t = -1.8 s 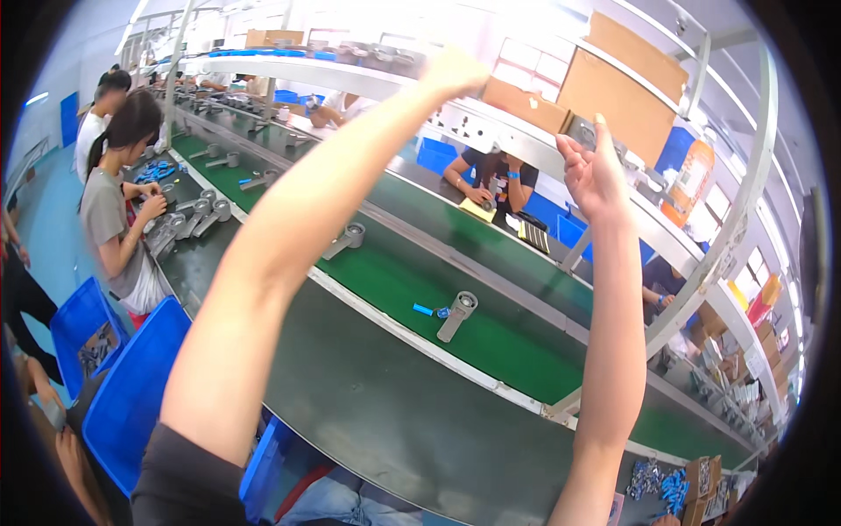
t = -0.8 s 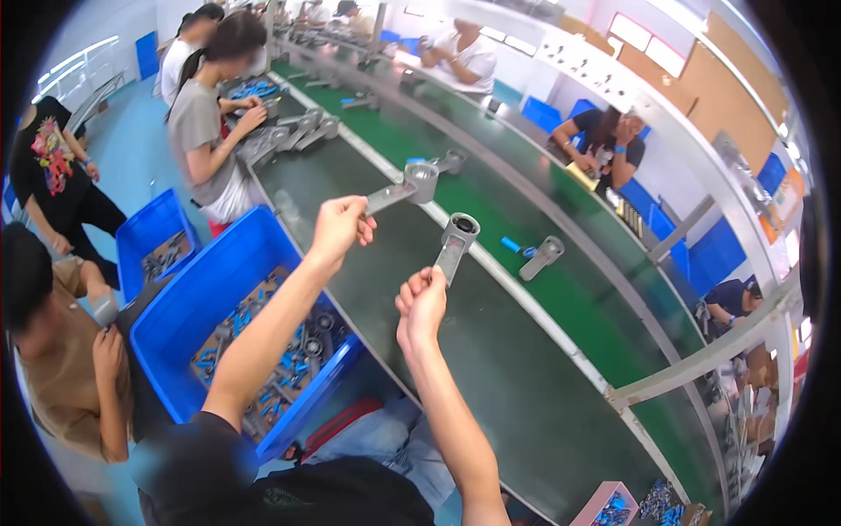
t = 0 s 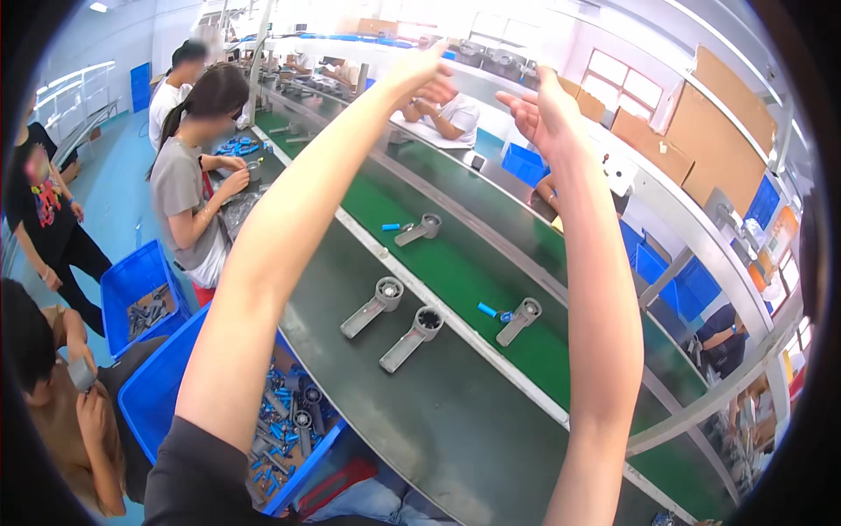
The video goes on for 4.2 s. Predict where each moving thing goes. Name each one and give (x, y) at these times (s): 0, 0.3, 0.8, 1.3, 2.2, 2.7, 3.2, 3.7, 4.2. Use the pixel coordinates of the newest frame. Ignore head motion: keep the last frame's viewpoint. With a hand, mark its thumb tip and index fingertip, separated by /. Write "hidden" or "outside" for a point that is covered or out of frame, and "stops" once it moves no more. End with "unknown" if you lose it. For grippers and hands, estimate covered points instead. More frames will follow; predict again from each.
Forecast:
gray fan housing: hidden hidden hidden hidden hidden (497, 53) (505, 346) (470, 391) (470, 391)
gray fan housing: hidden (528, 69) (491, 278) (447, 359) (442, 363) stops
gray fan housing: hidden (503, 61) (354, 191) (357, 281) stops
gray fan housing: hidden hidden hidden hidden hidden (450, 40) (321, 219) (343, 267) (343, 267)
left hand: (450, 47)/(450, 76) (497, 50)/(503, 64) (317, 202)/(323, 215) (341, 281)/(330, 290) (437, 39)/(445, 55) (421, 37)/(433, 49) (289, 225)/(293, 232) (324, 248)/(306, 261) (405, 28)/(402, 16)
right hand: (540, 62)/(517, 87) (528, 62)/(517, 68) (503, 334)/(477, 330) (432, 384)/(419, 389) (481, 46)/(469, 59) (473, 53)/(467, 58) (498, 392)/(486, 397) (497, 422)/(478, 435) (482, 432)/(476, 442)

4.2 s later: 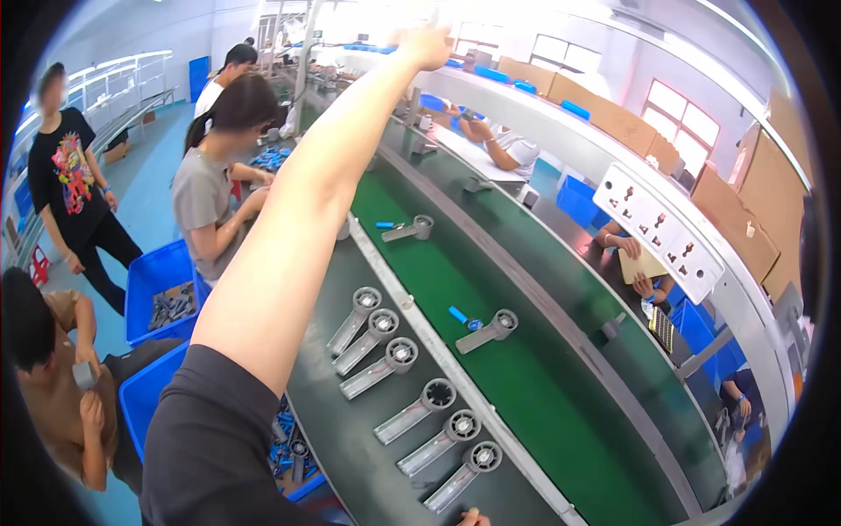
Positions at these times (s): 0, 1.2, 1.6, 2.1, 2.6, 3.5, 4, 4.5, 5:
gray fan housing: hidden hidden hidden hidden hidden hidden hidden (531, 506) (494, 502)
gray fan housing: hidden hidden hidden hidden (319, 246) (331, 273) stops
gray fan housing: hidden hidden hidden hidden hidden (783, 307) (784, 315) (502, 439) (373, 391)
left hand: (451, 44)/(447, 31) (341, 189)/(338, 192) (401, 44)/(399, 29) (355, 56)/(349, 55) (294, 264)/(294, 253) (649, 307)/(642, 312) (802, 308)/(798, 310) (444, 484)/(461, 451) (343, 394)/(348, 386)
right hand: (473, 509)/(465, 516) (477, 514)/(463, 525) outside (465, 519)/outside (472, 499)/(459, 511) unknown

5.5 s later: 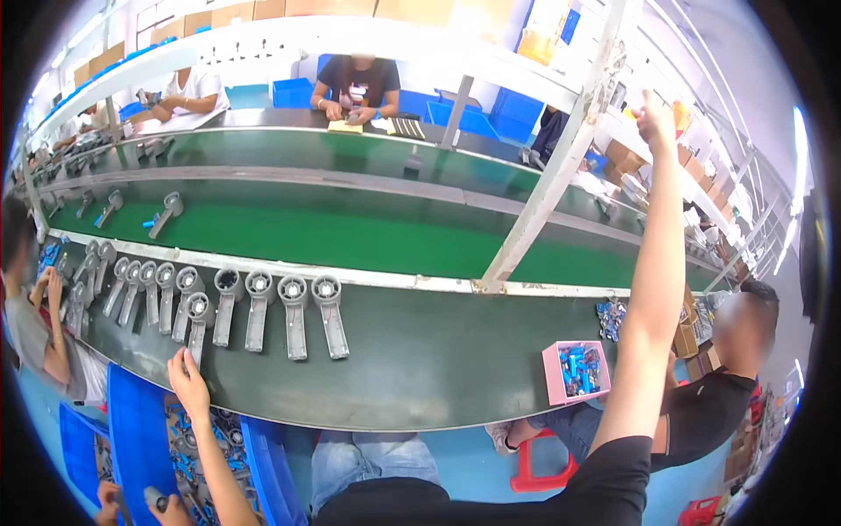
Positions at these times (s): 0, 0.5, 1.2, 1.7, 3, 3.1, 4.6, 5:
gray fan housing with black rotor: hidden (646, 96) (392, 380) (391, 381) (397, 371) (397, 371) (397, 380) (397, 380)
left hand: (185, 353)/(182, 349) (187, 366)/(184, 360) (391, 389)/(370, 355) (389, 392)/(371, 355) (397, 398)/(393, 390) (401, 398)/(395, 390) (374, 388)/(378, 362) (375, 399)/(384, 375)
right hand: (645, 81)/(636, 103) (635, 93)/(630, 98) (407, 413)/(404, 422) (592, 341)/(599, 341) (403, 379)/(399, 383) (403, 380)/(399, 383) (395, 385)/(395, 379) (392, 386)/(394, 379)

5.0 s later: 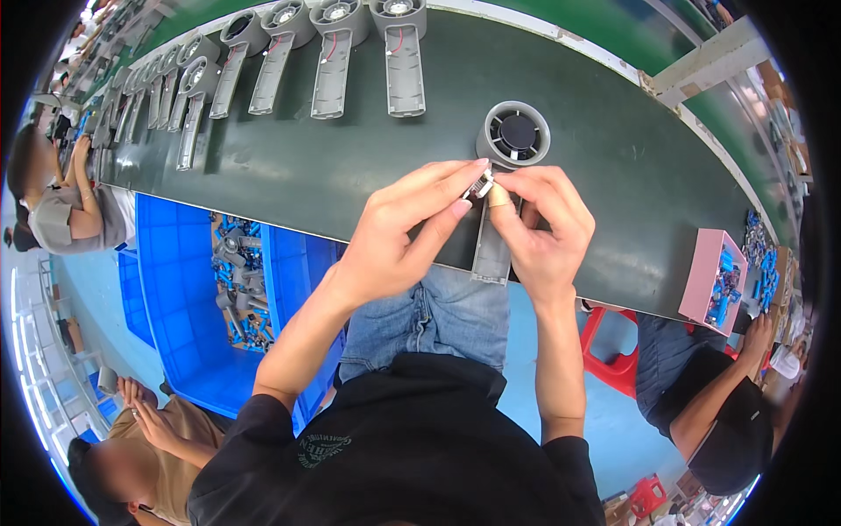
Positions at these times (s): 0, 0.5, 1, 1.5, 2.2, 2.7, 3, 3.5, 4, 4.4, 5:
gray fan housing with black rotor: (505, 181) (505, 181) (505, 181) (506, 189) outside outside outside outside outside outside hidden
gray fan housing: (402, 54) (402, 54) (402, 54) (402, 54) (402, 54) (458, 99) (509, 202) (519, 204) stops
blue battery with circuit board: (478, 187) (472, 189) (472, 192) (482, 188) outside outside outside outside outside outside hidden
blue battery with circuit board: hidden hidden hidden hidden hidden hidden hidden hidden (635, 288) (481, 177) (490, 189)
left hand: (458, 207)/(485, 166) (449, 207)/(477, 171) (447, 205)/(479, 175) (461, 191)/(488, 162) outside (450, 70)/(478, 17) (518, 186)/(556, 134) (520, 183)/(548, 134) (610, 233)/(648, 168) (475, 193)/(496, 163) (488, 207)/(520, 190)
right hand: (493, 189)/(501, 177) (489, 193)/(495, 180) (493, 191)/(500, 183) (507, 224)/(513, 221) outside (726, 242)/(725, 251) (734, 278)/(744, 277) (741, 261)/(744, 260) (692, 238)/(687, 202) (535, 238)/(533, 213) (522, 212)/(522, 198)

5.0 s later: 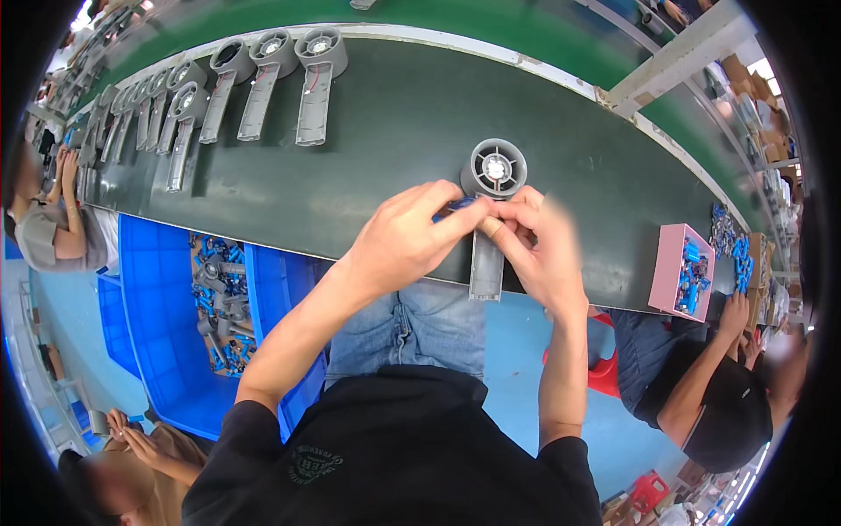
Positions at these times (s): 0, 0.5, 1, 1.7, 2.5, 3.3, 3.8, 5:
gray fan housing: (317, 84) (317, 84) (317, 84) (317, 84) (317, 84) (317, 84) (317, 84) (329, 100)
blue battery with circuit board: (459, 205) (450, 209) (455, 236) (457, 237) (455, 237) (450, 240) (452, 240) outside
left hand: (457, 222)/(485, 204) (452, 217)/(477, 204) (454, 217)/(469, 186) (446, 234)/(469, 196) (443, 231)/(470, 199) (440, 228)/(468, 198) (444, 224)/(470, 200) (321, 84)/(335, 33)
right hand: (488, 225)/(488, 212) (485, 225)/(485, 208) (483, 211)/(490, 202) (484, 214)/(488, 209) (484, 213)/(488, 209) (480, 213)/(486, 207) (477, 218)/(486, 212) (561, 69)/(571, 81)

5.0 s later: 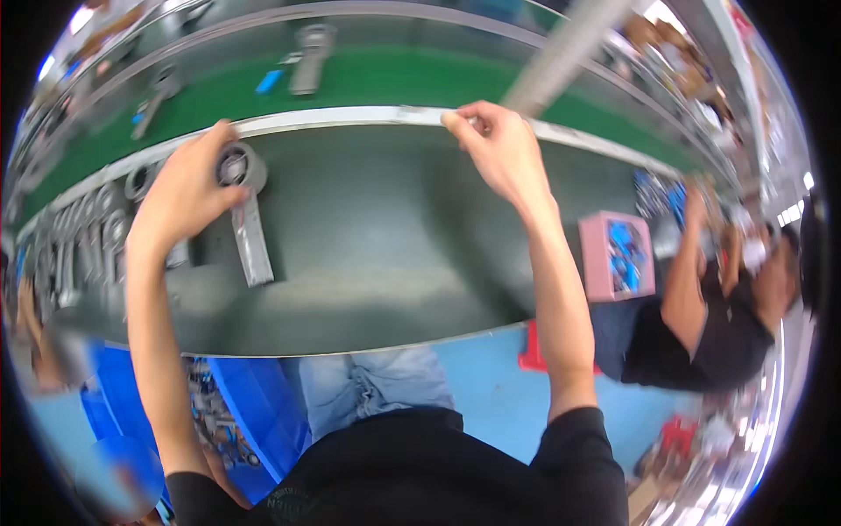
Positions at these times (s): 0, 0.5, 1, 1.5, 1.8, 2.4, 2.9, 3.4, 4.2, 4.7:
gray fan housing: (247, 213) (393, 288) stops
blue battery with circuit board: hidden hidden (508, 296) (452, 304) (421, 308) (367, 313) (378, 300) (373, 311) (367, 320) (363, 319)
left hand: (237, 194)/(239, 138) (401, 276)/(416, 227) (465, 285)/(487, 230) (363, 317)/(375, 301) (377, 306)/(380, 298) (363, 305)/(370, 278) (369, 315)/(376, 280) (365, 312)/(383, 283) (361, 309)/(381, 278) (352, 308)/(380, 281)
right hand: (458, 119)/(472, 123) (645, 238)/(647, 241) (551, 256)/(546, 239) (419, 305)/(408, 290) (405, 303)/(397, 290) (396, 283)/(393, 273) (397, 286)/(393, 274) (396, 285)/(397, 277) (395, 283)/(400, 279) (394, 285)/(399, 283)

